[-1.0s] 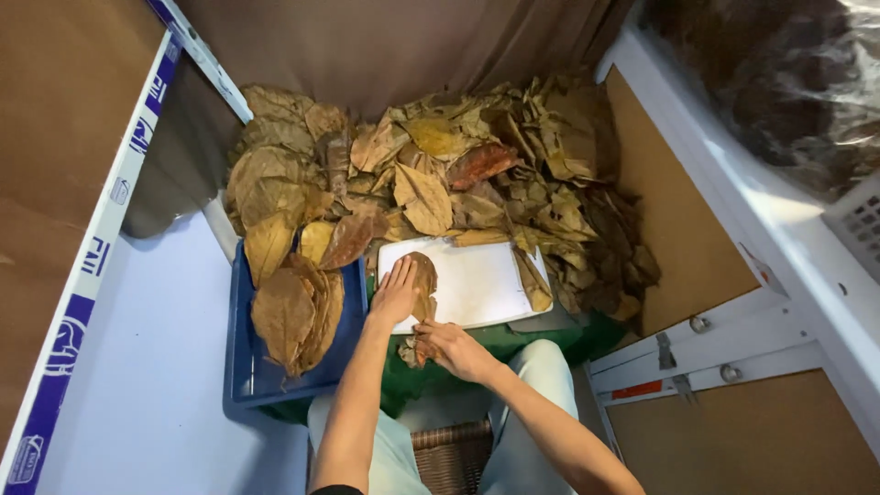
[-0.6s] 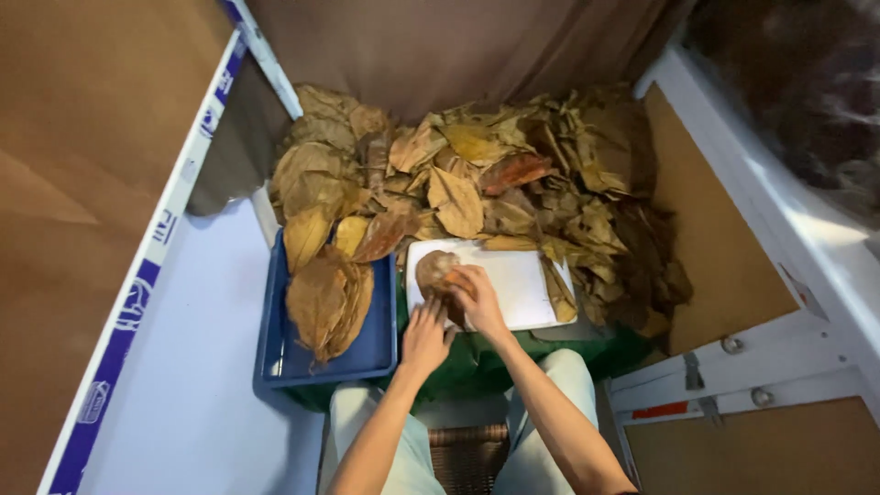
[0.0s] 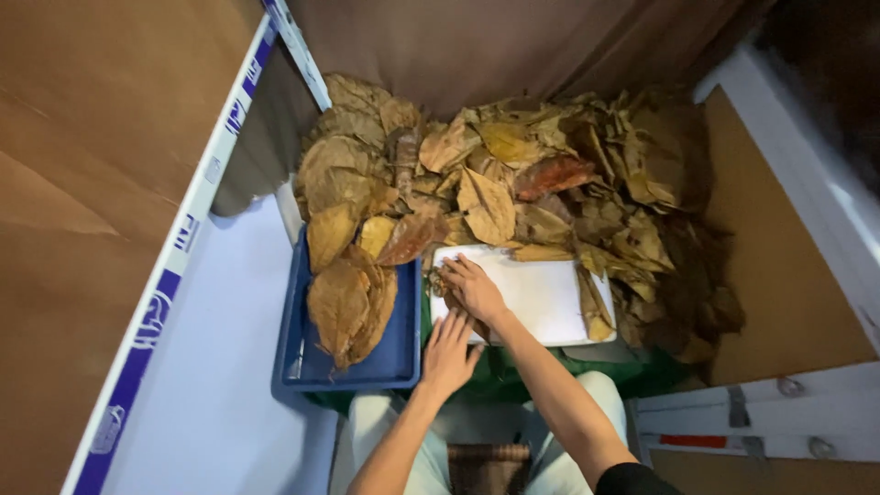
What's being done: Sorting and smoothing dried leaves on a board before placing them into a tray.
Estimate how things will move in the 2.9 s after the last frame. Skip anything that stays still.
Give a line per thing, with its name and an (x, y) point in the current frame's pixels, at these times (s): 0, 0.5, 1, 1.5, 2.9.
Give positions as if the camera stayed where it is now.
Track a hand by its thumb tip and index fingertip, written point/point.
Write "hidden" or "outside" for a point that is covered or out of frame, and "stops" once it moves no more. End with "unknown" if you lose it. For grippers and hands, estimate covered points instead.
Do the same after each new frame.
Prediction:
brown oval dried leaf: (461, 301) (463, 295) (466, 299) (463, 295) (457, 283)
crumpled brownish wiping rag: (441, 279) (465, 255) (466, 289) (460, 259) hidden
left hand: (482, 346)/(473, 314) (478, 339)/(474, 313) (475, 338)/(473, 320) (474, 337)/(474, 312) (452, 316)/(454, 292)
right hand: (452, 287)/(442, 274) (468, 258)/(462, 247) (470, 308)/(458, 291) (463, 265)/(458, 257) (461, 313)/(458, 287)

